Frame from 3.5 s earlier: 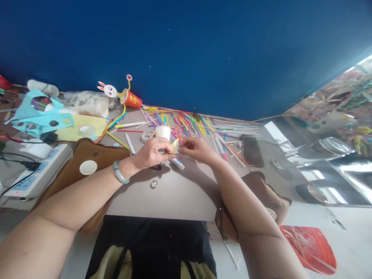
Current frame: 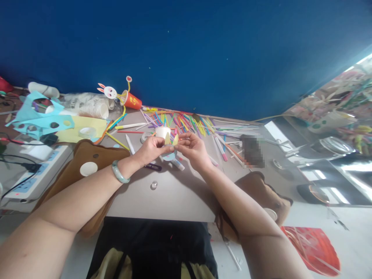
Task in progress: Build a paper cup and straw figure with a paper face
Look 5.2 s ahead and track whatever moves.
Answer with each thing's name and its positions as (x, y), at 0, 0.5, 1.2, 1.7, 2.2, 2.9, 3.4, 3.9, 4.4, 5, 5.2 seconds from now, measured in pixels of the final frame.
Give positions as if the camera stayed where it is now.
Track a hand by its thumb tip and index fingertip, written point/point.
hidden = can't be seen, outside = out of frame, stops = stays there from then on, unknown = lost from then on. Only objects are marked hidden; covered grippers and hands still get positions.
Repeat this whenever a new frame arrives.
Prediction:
right hand: (174, 146)/(180, 138) (175, 141)/(180, 145) (173, 146)/(179, 141) (174, 144)/(180, 140) (174, 144)/(180, 140) (171, 147)/(179, 141) (178, 145)/(181, 143) (179, 149)/(175, 151) (179, 151)/(176, 151) (178, 152)/(174, 151) (177, 148)/(174, 148)

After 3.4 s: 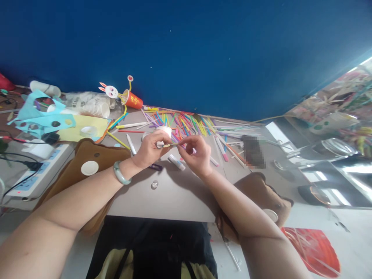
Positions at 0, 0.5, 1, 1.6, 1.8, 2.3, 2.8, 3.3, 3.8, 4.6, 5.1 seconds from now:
blue paper rabbit face with yellow ears: (171, 146) (173, 147) (173, 147) (173, 147) (173, 147) (171, 148) (196, 128) (189, 131) (194, 128) (188, 131) (187, 133)
white paper cup with straws: (164, 132) (164, 132) (164, 132) (164, 132) (164, 132) (164, 132) (164, 132) (164, 136) (169, 144) (174, 152) (168, 161)
left hand: (175, 147)/(171, 145) (171, 150)/(173, 146) (171, 152)/(173, 153) (170, 149)/(173, 149) (174, 148)/(171, 146) (175, 145)/(165, 148) (159, 129)/(157, 126) (167, 141)/(162, 127) (170, 147)/(162, 135) (174, 145)/(172, 138) (176, 142)/(175, 147)
right hand: (179, 145)/(182, 143) (180, 149)/(176, 151) (180, 150)/(177, 151) (179, 152)/(175, 151) (178, 148)/(175, 148) (174, 144)/(177, 147) (200, 125)/(202, 132) (194, 127)/(197, 134) (200, 125)/(203, 131) (192, 129)/(196, 135) (193, 132)/(199, 135)

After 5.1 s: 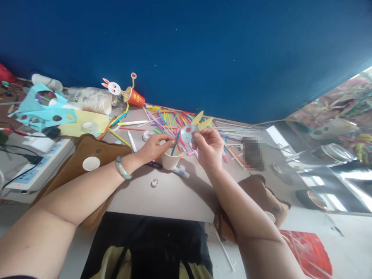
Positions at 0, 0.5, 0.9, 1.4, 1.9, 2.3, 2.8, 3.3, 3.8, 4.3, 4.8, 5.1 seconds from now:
blue paper rabbit face with yellow ears: (189, 133) (183, 135) (181, 136) (178, 137) (175, 132) (173, 131) (169, 129) (173, 130) (172, 129) (171, 128) (173, 129) (180, 135)
left hand: (178, 141)/(176, 146) (180, 146)/(181, 147) (179, 142)/(181, 145) (181, 142)/(182, 144) (179, 137)/(177, 140) (174, 136)/(174, 137) (173, 134)/(171, 138) (175, 136)/(175, 140) (175, 135)/(173, 139) (173, 134)/(171, 139) (174, 135)/(172, 139) (178, 141)/(177, 143)
right hand: (195, 132)/(202, 135) (185, 136)/(193, 138) (183, 137)/(190, 139) (180, 140)/(187, 140) (166, 158)/(169, 140) (165, 154)/(169, 143) (162, 155)/(170, 147) (162, 155)/(170, 145) (161, 155)/(171, 148) (161, 156)/(171, 149) (161, 159)/(172, 144) (180, 138)/(182, 140)

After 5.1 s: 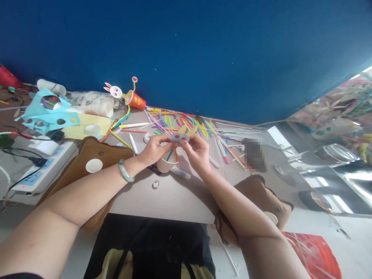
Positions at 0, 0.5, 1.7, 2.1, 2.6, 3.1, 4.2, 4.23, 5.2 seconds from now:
blue paper rabbit face with yellow ears: (180, 137) (182, 137) (173, 128) (172, 128) (172, 128) (170, 126) (166, 122) (166, 123) (187, 119)
white paper cup with straws: (166, 162) (169, 160) (168, 153) (167, 153) (167, 152) (165, 154) (164, 156) stops
white glue stick: (181, 173) (181, 173) (181, 173) (181, 173) (181, 173) (178, 170) (178, 151) (178, 150) hidden
left hand: (179, 143)/(178, 144) (180, 147)/(179, 146) (175, 135)/(174, 136) (172, 134)/(171, 136) (173, 134)/(171, 135) (171, 133)/(170, 135) (168, 131)/(164, 135) (168, 131)/(164, 136) (172, 138)/(170, 136)
right hand: (180, 140)/(183, 141) (183, 138)/(187, 145) (168, 156)/(170, 141) (167, 155)/(169, 145) (166, 156)/(169, 144) (179, 174)/(181, 165) (178, 155)/(180, 153) (179, 154)/(179, 152) (187, 121)/(190, 129)

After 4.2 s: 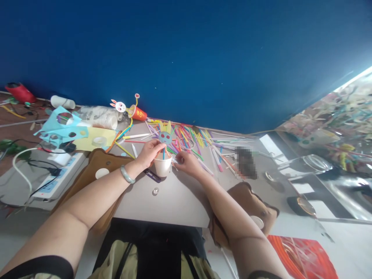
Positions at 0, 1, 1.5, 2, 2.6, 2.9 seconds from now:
blue paper rabbit face with yellow ears: (165, 136) (183, 133) (179, 140) (177, 139) (168, 150) (169, 147)
right hand: (176, 163)/(177, 160) (183, 135)/(186, 142) (177, 143)/(184, 146) (175, 140)/(181, 144) (176, 151)/(171, 151) (176, 147)/(172, 148)

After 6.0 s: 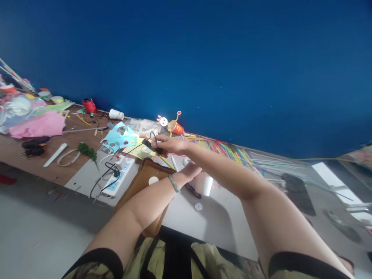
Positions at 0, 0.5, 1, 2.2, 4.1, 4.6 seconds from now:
white paper cup with straws: (204, 184) (202, 178) (200, 172) (200, 172) hidden hidden
black hot glue gun: (152, 145) (175, 170) (221, 171) (219, 162) hidden (109, 125)
right hand: (151, 145)/(155, 144) (192, 178)/(185, 165) (214, 178)/(211, 180) (212, 167)/(215, 183) unknown

